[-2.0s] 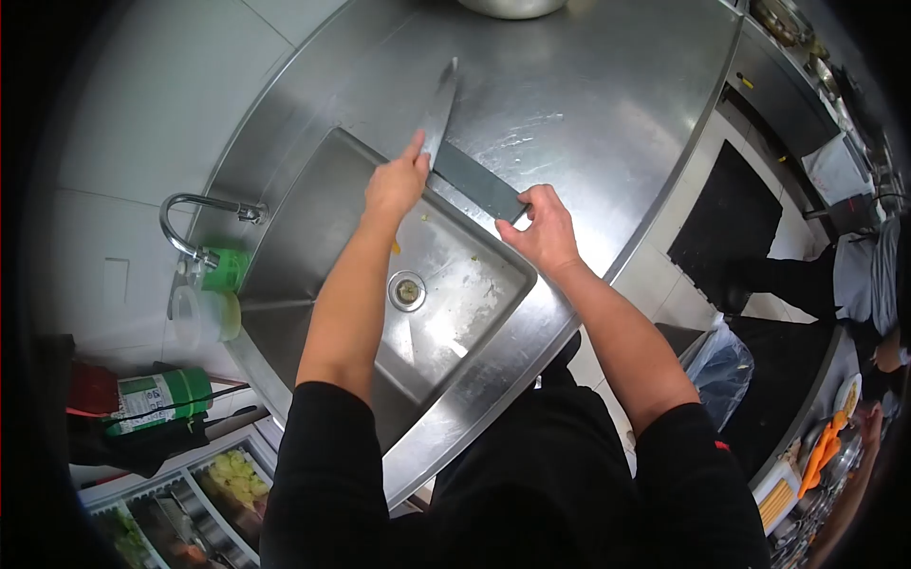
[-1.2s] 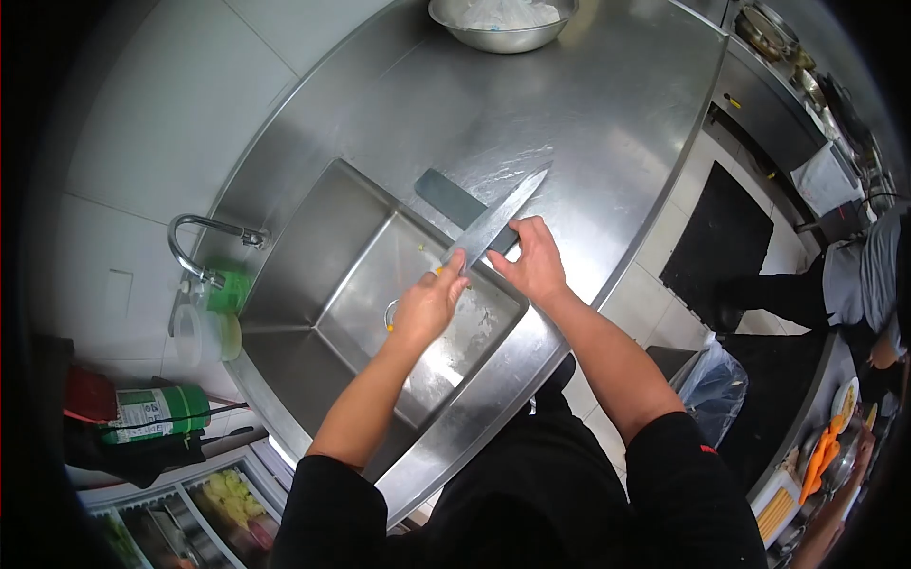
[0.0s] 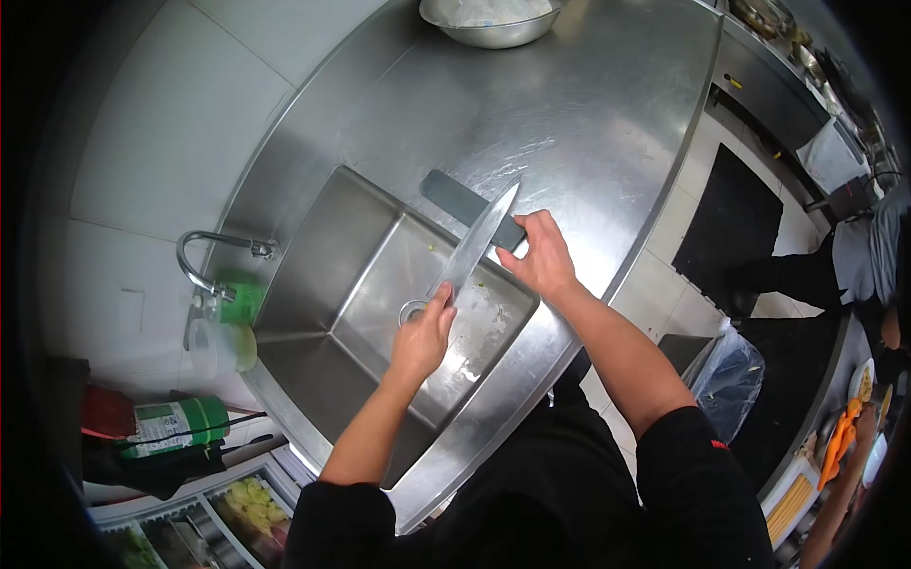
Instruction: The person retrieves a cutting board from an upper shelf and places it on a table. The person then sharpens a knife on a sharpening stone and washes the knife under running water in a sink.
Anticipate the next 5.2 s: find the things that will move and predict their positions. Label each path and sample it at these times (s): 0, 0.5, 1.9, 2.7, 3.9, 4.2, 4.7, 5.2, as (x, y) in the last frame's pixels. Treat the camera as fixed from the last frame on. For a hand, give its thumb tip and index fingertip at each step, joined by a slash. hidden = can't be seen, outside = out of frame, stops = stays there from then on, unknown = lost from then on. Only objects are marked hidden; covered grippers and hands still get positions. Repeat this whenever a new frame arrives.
yellow-handled knife: (465, 257) (463, 259) (450, 295) (445, 189) (497, 199) (484, 186) (373, 273) (341, 362)
left hand: (452, 296)/(448, 273) (452, 314)/(444, 287) (445, 360)/(436, 328) (445, 237)/(434, 214) (470, 224)/(469, 203) (467, 217)/(466, 197) (388, 330)/(368, 302) (355, 380)/(351, 365)
right hand: (503, 250)/(518, 219) (502, 251)/(518, 220) (507, 251)/(519, 219) (505, 252)/(518, 220) (505, 252)/(517, 223) (505, 253)/(517, 224) (493, 244)/(513, 208) (257, 291)/(261, 238)

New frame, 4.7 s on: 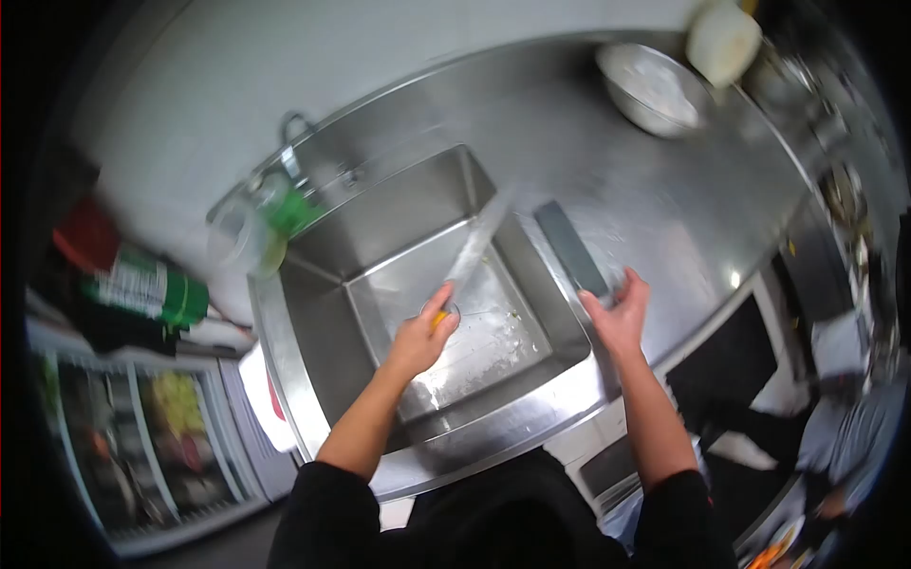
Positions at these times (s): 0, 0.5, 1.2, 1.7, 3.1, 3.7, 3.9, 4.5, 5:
yellow-handled knife: (468, 259) (372, 321) (377, 225) (382, 254) (380, 312) (364, 315) (363, 315) (379, 355) (410, 322)
left hand: (454, 317)/(448, 281) (380, 345)/(377, 328) (380, 241)/(381, 236) (371, 293)/(379, 292) (375, 374)/(376, 352) (379, 383)/(370, 358) (376, 383)/(368, 358) (381, 399)/(380, 382) (392, 360)/(407, 349)
right hand: (586, 289)/(613, 269) (328, 209)/(360, 163) (342, 222)/(357, 226) (337, 306)/(343, 280) (384, 253)/(399, 260) (359, 265)/(374, 273) (357, 252)/(373, 271) (341, 203)/(343, 198) (533, 239)/(551, 224)

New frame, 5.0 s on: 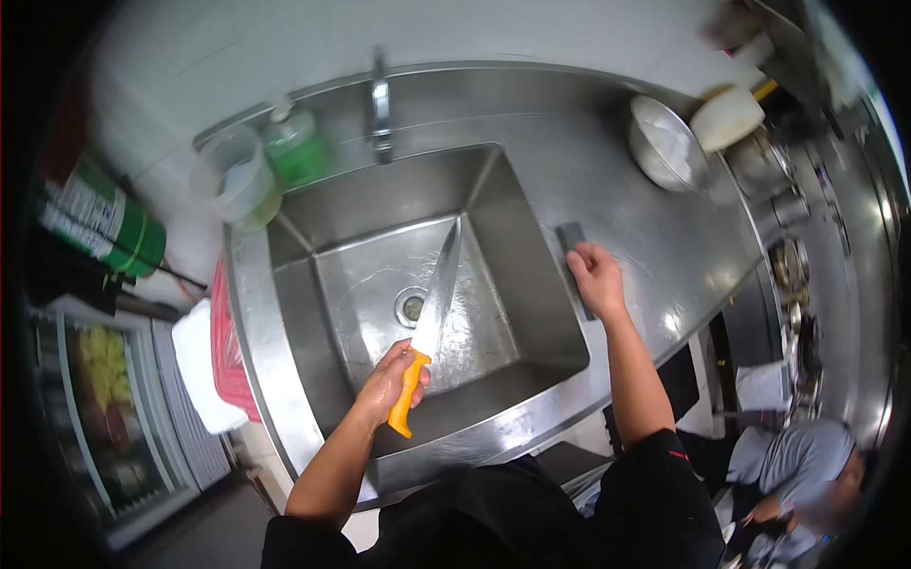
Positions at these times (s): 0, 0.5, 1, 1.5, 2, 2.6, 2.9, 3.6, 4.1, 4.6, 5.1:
yellow-handled knife: (430, 316) (557, 271) (590, 258) (594, 240) (585, 236) (561, 302) (585, 232) (544, 285) (580, 275) (568, 256) (576, 245)
gray sharpening stone: (581, 269) (613, 279) (618, 277) (616, 275) (615, 275) (615, 273) (617, 280) (606, 275) (606, 274) (612, 277) (615, 281)
left hand: (409, 355)/(416, 343) (534, 305)/(540, 284) (577, 278)/(571, 263) (580, 261)/(574, 248) (567, 259)/(562, 244) (540, 341)/(536, 318) (574, 267)/(561, 251) (529, 330)/(518, 307) (570, 296)/(565, 275) (554, 288)/(548, 267) (568, 277)/(557, 258)
right hand: (568, 257)/(579, 246) (589, 314)/(609, 299) (591, 314)/(608, 298) (590, 313)/(608, 299) (590, 314)/(608, 299) (592, 312)/(609, 297) (591, 313)/(609, 299) (608, 293)/(597, 295) (589, 314)/(608, 298) stops

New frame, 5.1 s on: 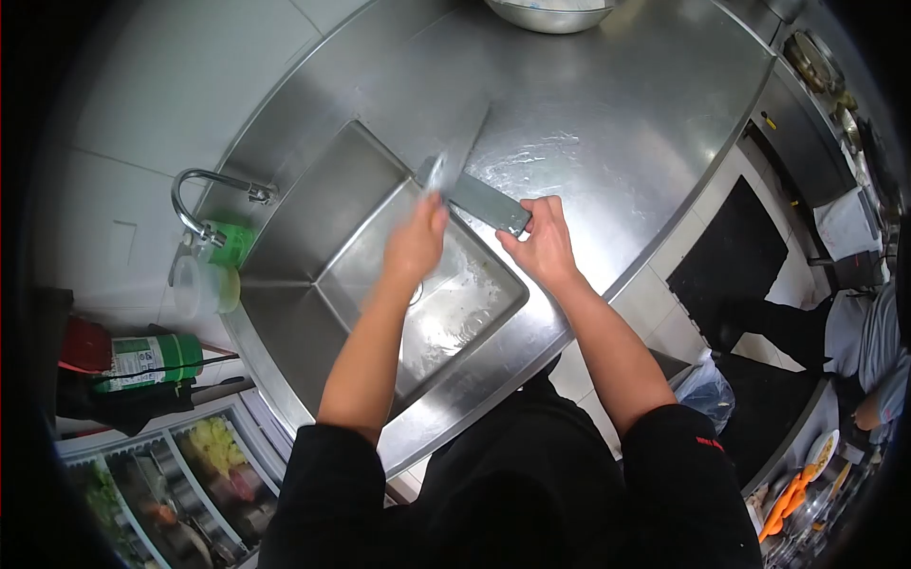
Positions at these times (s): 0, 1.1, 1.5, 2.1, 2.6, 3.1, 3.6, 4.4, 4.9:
yellow-handled knife: (443, 174) (441, 284) (398, 264) (463, 181) (443, 168) (384, 278) (413, 138) (453, 245) (425, 302)
left hand: (444, 214)/(434, 197) (430, 339)/(417, 313) (378, 324)/(374, 293) (469, 210)/(450, 178) (453, 189)/(432, 158) (381, 333)/(362, 290) (415, 155)/(395, 130) (436, 310)/(429, 275) (404, 364)/(392, 325)

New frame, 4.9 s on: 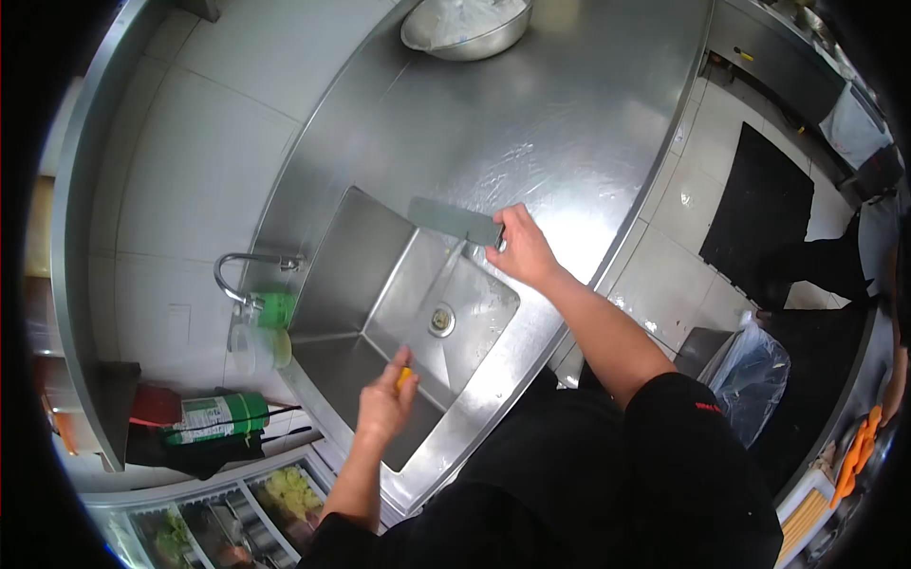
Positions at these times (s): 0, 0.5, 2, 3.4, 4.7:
yellow-handled knife: (426, 323) (441, 265) (437, 290) (355, 351) (389, 361)
left hand: (417, 378)/(401, 347) (439, 300)/(427, 274) (441, 334)/(432, 310) (363, 366)/(363, 357) (379, 372)/(391, 374)
right hand: (491, 248)/(497, 221) (492, 246)/(498, 219) (499, 258)/(517, 211) (308, 300)/(289, 285) (481, 357)/(491, 349)

